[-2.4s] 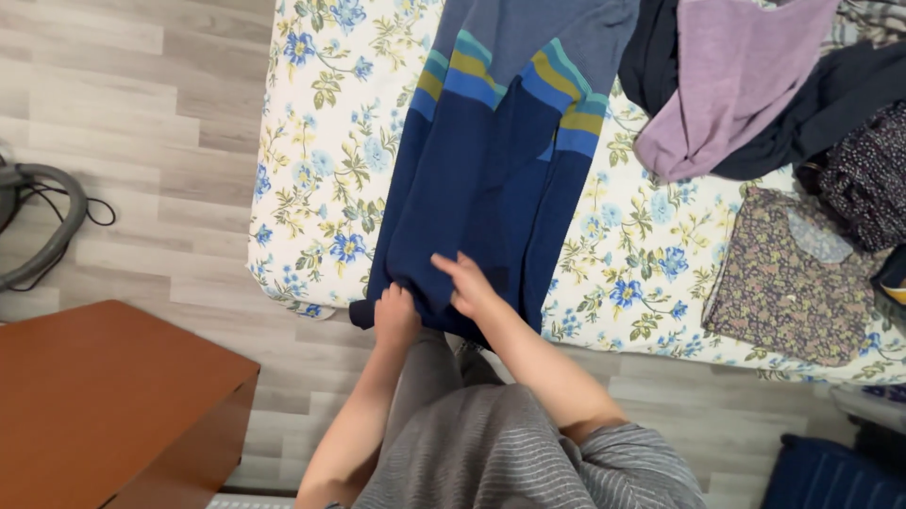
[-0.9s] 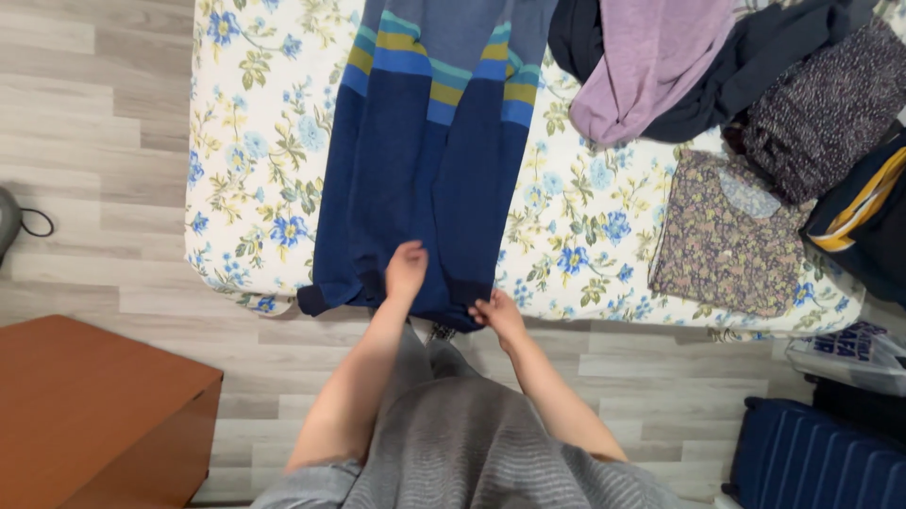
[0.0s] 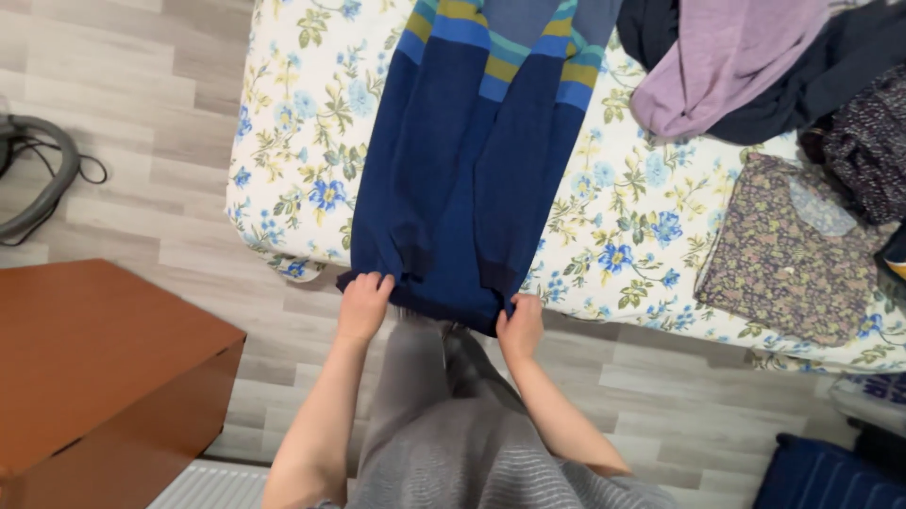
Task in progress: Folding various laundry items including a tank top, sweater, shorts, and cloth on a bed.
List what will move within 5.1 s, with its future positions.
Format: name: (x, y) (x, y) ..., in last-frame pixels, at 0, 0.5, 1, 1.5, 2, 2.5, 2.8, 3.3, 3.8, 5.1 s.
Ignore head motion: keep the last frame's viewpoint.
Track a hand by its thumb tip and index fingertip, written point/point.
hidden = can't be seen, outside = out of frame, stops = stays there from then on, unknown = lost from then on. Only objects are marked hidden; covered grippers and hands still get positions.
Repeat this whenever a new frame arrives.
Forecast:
blue striped sweater: (474, 141) (474, 145) (480, 128) (478, 129) (483, 126) (475, 172) (488, 149) (503, 70) outside (489, 14)
left hand: (384, 288)/(386, 272) (405, 261)/(385, 255) (397, 248)/(395, 243) (386, 244)/(384, 237) (385, 248)/(346, 247) (376, 301)/(351, 280) (363, 226)/(382, 209) outside outside (406, 73)/(388, 79)
right hand: (504, 308)/(513, 294) (501, 296)/(512, 287) (509, 245)/(530, 246) (556, 261)/(552, 258) (522, 278)/(529, 286) (532, 326)/(547, 314) (604, 259)/(596, 232) (613, 8)/(608, 24) outside (562, 91)/(565, 99)

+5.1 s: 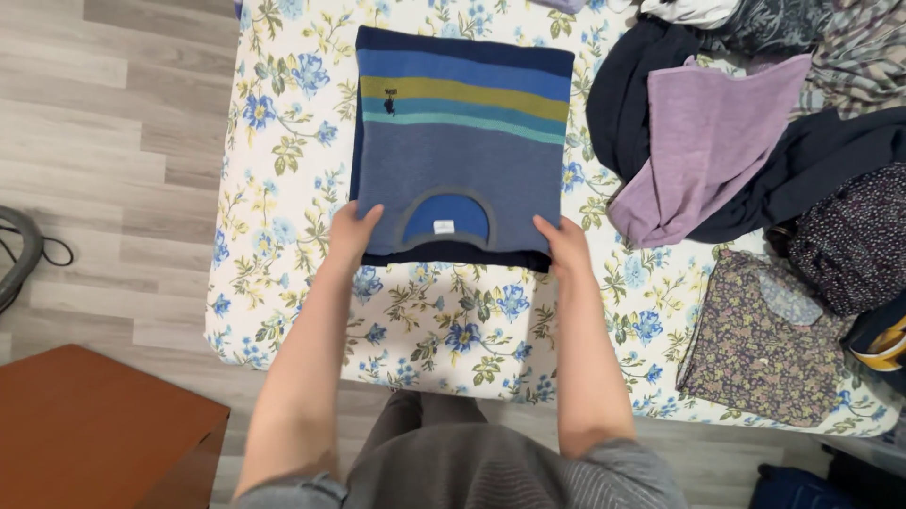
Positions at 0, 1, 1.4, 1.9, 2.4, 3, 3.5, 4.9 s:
blue striped sweater: (460, 148) (469, 107) (468, 59) (437, 143) (443, 233) (457, 234) (471, 245) (632, 302)
mauve towel: (704, 148) (704, 148) (704, 148) (704, 148) (704, 148) (704, 148) (704, 148) (740, 118)
left hand: (380, 208)/(363, 208) (418, 57)/(386, 5) (388, 177)/(383, 177) (333, 169)/(339, 171) (353, 312)/(346, 300) (368, 165)/(350, 159) (387, 242)/(360, 228) (495, 195)/(473, 182)
right hand: (537, 219)/(541, 220) (537, 121)/(569, 118) outside (448, 297)/(447, 322) (546, 311)/(545, 297) (552, 192)/(564, 189) (543, 292)/(546, 284) (668, 192)/(700, 184)

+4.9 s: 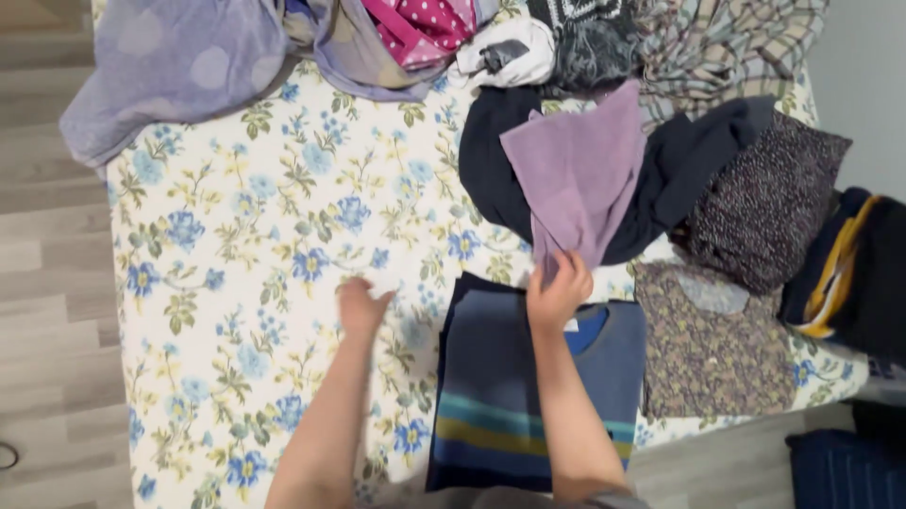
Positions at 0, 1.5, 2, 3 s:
mauve towel: (580, 177) (259, 227) stops
dark navy pants: (679, 163) (477, 239) (497, 250) (420, 155)
left hand: (395, 297)/(371, 290) (346, 296)/(371, 291) (369, 312)/(378, 291) (164, 165)/(161, 162)
right hand: (540, 263)/(564, 250) (415, 342)/(405, 343) (388, 356)/(393, 320) (430, 180)/(412, 143)

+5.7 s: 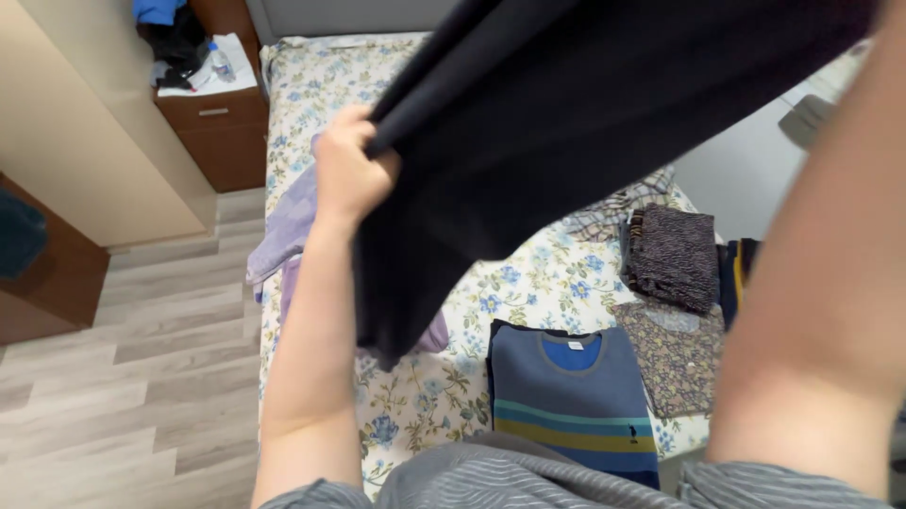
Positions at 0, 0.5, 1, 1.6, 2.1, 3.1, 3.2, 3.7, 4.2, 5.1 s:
dark navy pants: (566, 127) (583, 201) (573, 271) (429, 311) (435, 305) (435, 398) (431, 379) (436, 368) (441, 425) (776, 376)
left hand: (393, 161)/(387, 150) (396, 222)/(382, 209) (352, 196)/(366, 183) (433, 387)/(436, 394) (416, 391)/(405, 384) (371, 455)/(374, 455) (366, 395)/(366, 396) (391, 364)/(380, 372) (406, 400)/(421, 417) (743, 351)/(738, 358)

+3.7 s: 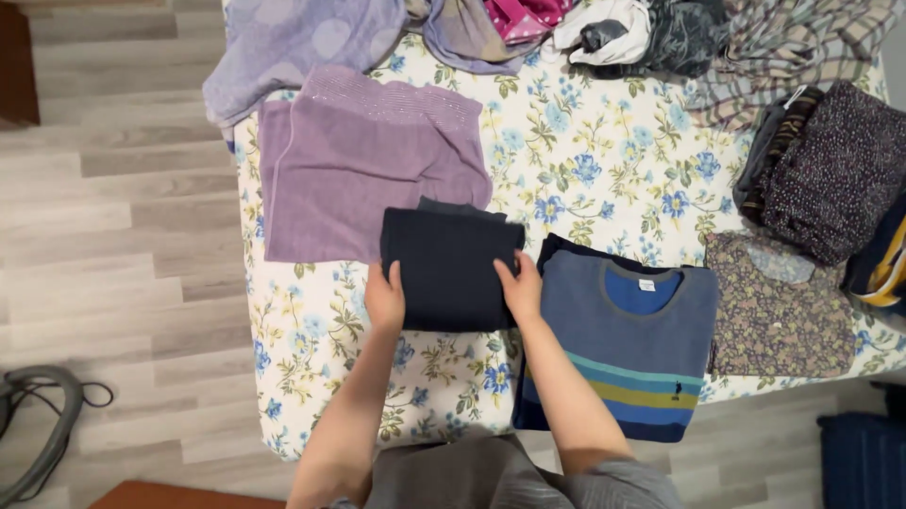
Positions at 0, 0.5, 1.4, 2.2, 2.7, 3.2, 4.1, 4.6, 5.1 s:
dark navy pants: (452, 269) (448, 337) (789, 327) (853, 280) (899, 279) (876, 197) (790, 204) (817, 209) (843, 199)
white and gray cloth bundle: (640, 34) (640, 34) (640, 34) (640, 34) (640, 34) (640, 34) (599, 32) (536, 140) (525, 169)
left hand: (397, 267)/(383, 270) (416, 318)/(433, 327) (856, 323)/(833, 315) outside/(881, 251) outside outside/(865, 160) (615, 36)/outside (539, 151)/(538, 137) (527, 175)/(522, 153)
right hand: (492, 270)/(512, 260) (493, 325)/(477, 330) outside/(887, 355) outside outside outside (788, 176)/(839, 152) (784, 146)/(822, 125) (668, 14)/(663, 9)

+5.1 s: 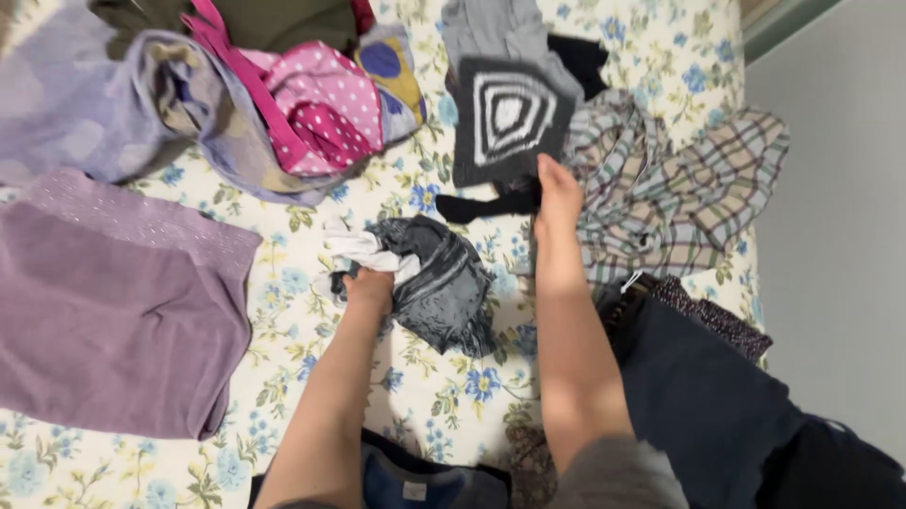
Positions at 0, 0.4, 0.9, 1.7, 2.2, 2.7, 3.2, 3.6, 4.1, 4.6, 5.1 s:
white and gray cloth bundle: (418, 276) (464, 241) (464, 241) (464, 241) (464, 241) (464, 241) (464, 241) (464, 241) (464, 241) (464, 241) (454, 281)
gray and white crochet cloth: (510, 117) (497, 391) outside outside outside outside outside (513, 507) (563, 425) (547, 395) (529, 413)
left hand: (381, 305)/(386, 276) (424, 381)/(429, 362) outside outside outside outside outside outside (572, 448)/(571, 421) (504, 341)/(477, 331) (496, 323)/(471, 302)
right hand: (537, 166)/(538, 157) (558, 406)/(564, 359) outside outside outside outside outside outside (600, 476)/(601, 456) (592, 386)/(625, 374) (541, 182)/(564, 162)

